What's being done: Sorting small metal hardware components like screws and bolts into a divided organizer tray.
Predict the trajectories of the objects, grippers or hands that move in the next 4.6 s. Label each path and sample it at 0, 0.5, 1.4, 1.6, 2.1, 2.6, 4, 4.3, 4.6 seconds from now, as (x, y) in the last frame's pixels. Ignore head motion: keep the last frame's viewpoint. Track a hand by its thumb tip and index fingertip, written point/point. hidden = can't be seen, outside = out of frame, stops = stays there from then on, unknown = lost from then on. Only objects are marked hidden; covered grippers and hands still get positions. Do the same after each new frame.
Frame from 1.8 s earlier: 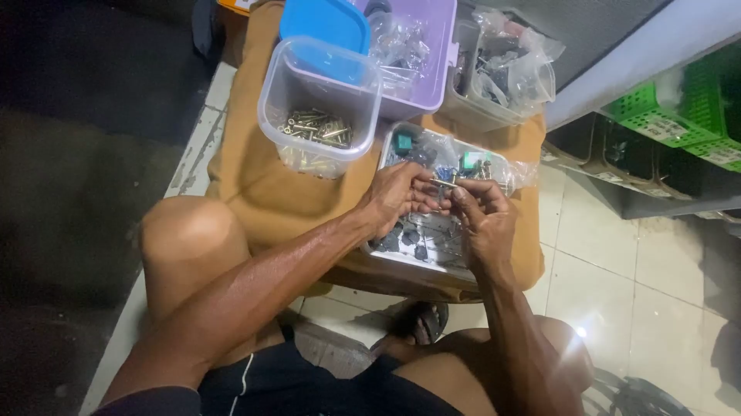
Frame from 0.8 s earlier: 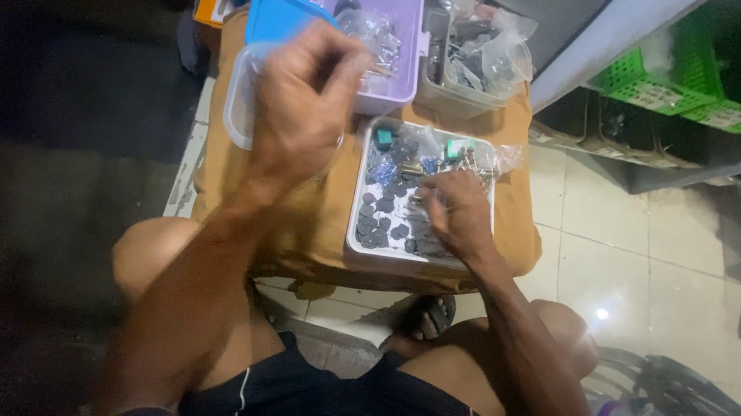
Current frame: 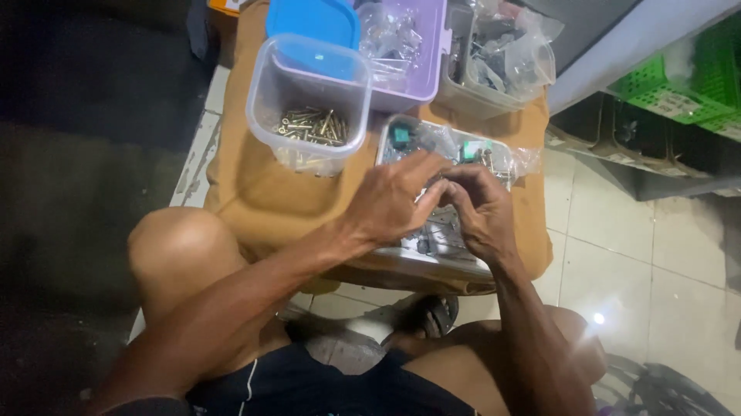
left hand: (439, 186)/(450, 173) (443, 188)/(451, 183) (439, 171)/(439, 167) (439, 172)/(440, 168) (438, 175)/(439, 168) (439, 173)/(440, 167) (438, 177)/(439, 168) (435, 181)/(439, 174) (434, 168)/(434, 166)
right hand: (448, 182)/(441, 172) (470, 175)/(472, 180) (473, 175)/(473, 177) (467, 182)/(474, 177) (470, 178)/(467, 184) (475, 175)/(471, 174) (455, 188)/(465, 175) (444, 188)/(453, 177) (450, 184)/(455, 176)

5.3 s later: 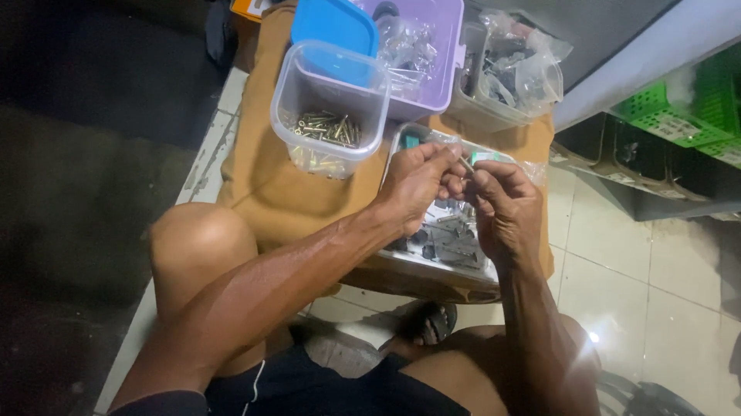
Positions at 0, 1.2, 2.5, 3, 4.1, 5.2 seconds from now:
left hand: (456, 148)/(463, 157) (376, 67)/(361, 74) (444, 181)/(442, 186) (444, 180)/(443, 195) (451, 192)/(443, 180) (446, 191)/(443, 188)
right hand: (477, 167)/(481, 160) (456, 208)/(449, 205) (477, 185)/(473, 181) (473, 188)/(471, 182) stops

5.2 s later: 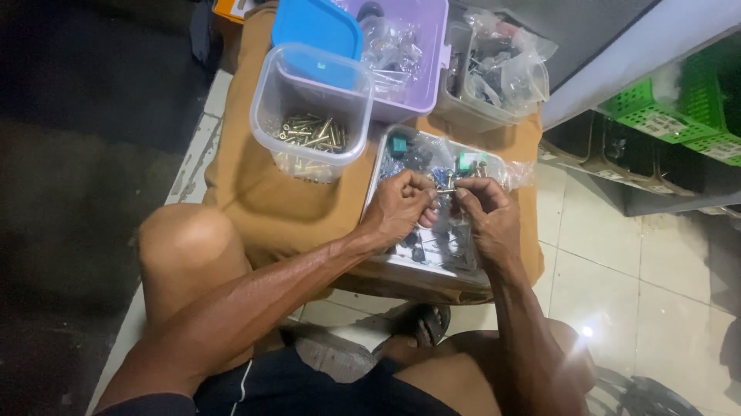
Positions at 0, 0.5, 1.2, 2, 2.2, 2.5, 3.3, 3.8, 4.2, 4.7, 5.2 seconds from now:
brass bolt: hidden hidden hidden hidden hidden hidden hidden hidden (428, 183) (443, 175) (439, 179)
left hand: (434, 192)/(431, 189) (430, 179)/(432, 198) (425, 172)/(425, 191) (312, 72)/(304, 64) (367, 116)/(379, 129) (420, 190)/(431, 185) (400, 197)/(404, 194) (398, 186)/(401, 186) (417, 187)/(426, 176) (427, 180)/(432, 175) (425, 182)/(431, 179)
right hand: (456, 191)/(457, 187) (462, 186)/(463, 180) (461, 177)/(459, 173) (337, 89)/(331, 82) (448, 265)/(452, 299) (436, 230)/(437, 251) (433, 183)/(426, 174) (436, 189)/(431, 184) (440, 192)/(433, 183) (460, 172)/(454, 171) (453, 177)/(450, 172)

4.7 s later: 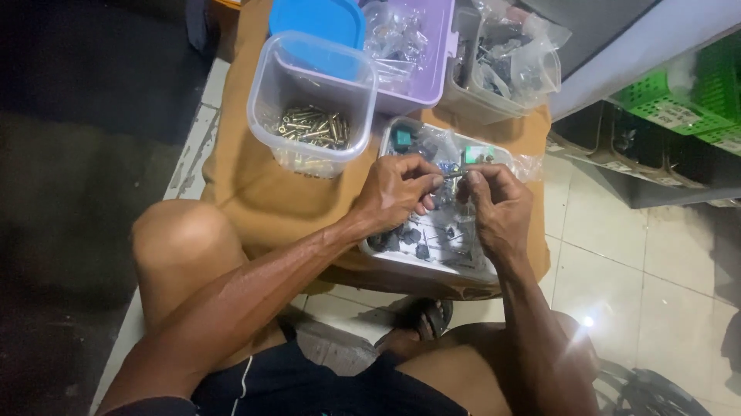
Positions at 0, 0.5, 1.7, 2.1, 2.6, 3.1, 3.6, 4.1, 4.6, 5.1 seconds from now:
brass bolt: (454, 174) (449, 178) (452, 183) (450, 185) (450, 188) (445, 193) (443, 194) (454, 190) (440, 185) (422, 142)
left hand: (437, 180)/(442, 174) (435, 182)/(441, 178) (435, 186)/(438, 191) (432, 186)/(436, 192) (433, 189)/(435, 195) (433, 193)/(434, 200) (432, 190)/(430, 204) (440, 184)/(439, 188) (430, 180)/(425, 186) (402, 139)/(407, 149)
right hand: (472, 171)/(464, 170) (464, 177)/(460, 171) (472, 178)/(467, 166) (466, 182)/(459, 173) (466, 183)/(460, 178) (458, 189)/(451, 184) (455, 197)/(451, 186) (463, 192)/(460, 183) (451, 156)/(450, 147) (452, 49)/(445, 54)

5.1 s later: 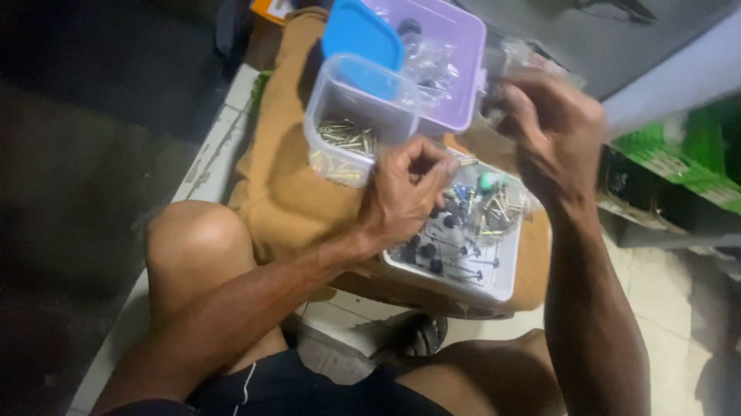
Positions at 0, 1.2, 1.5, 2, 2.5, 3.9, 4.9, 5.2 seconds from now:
clear plastic bag of bolts: (502, 208) (502, 208) (502, 208) (502, 208) (502, 208) (502, 208) (502, 208) (519, 212)
left hand: (450, 159)/(451, 168) (458, 207)/(469, 198) (463, 198)/(474, 189) (463, 198)/(467, 189) (463, 201)/(466, 191) (461, 199)/(465, 191) (460, 206)/(459, 207) (486, 154)/(488, 156)
right hand: (506, 87)/(494, 90) (478, 208)/(472, 203) (491, 202)/(487, 195) (488, 199)/(485, 196) (489, 200)/(484, 207) (485, 201)/(479, 211) (475, 210)/(474, 198) (529, 197)/(521, 190)

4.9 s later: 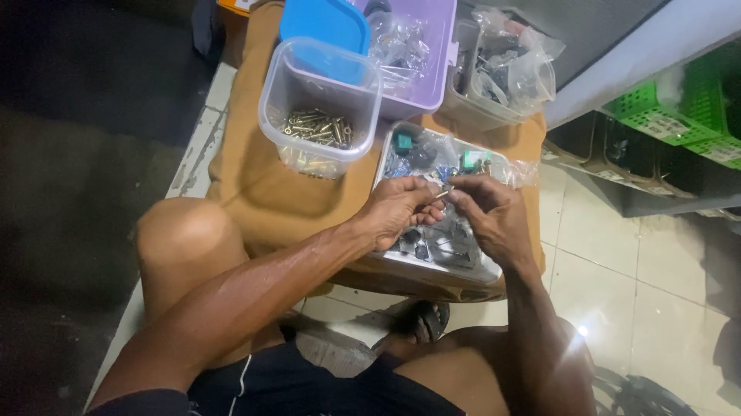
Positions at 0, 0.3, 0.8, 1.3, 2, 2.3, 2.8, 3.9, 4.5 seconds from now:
clear plastic bag of bolts: (505, 171) (484, 191) (484, 189) (482, 190) (475, 193) (473, 199) (472, 191) (523, 163) (483, 163)
left hand: (436, 189)/(436, 190) (442, 133)/(445, 134) (332, 92)/(340, 106) (428, 136)/(419, 140) (427, 203)/(447, 189) (426, 207)/(456, 182) (439, 226)/(444, 189) (460, 168)/(468, 164) (430, 147)/(447, 140)
right hand: (448, 193)/(447, 180) (504, 175)/(496, 168) (507, 186)/(513, 161) (519, 180)/(510, 177) (519, 175)/(510, 174) (507, 183)/(497, 182) (517, 180)/(510, 181) (592, 186)/(597, 183) (503, 166)/(527, 143)

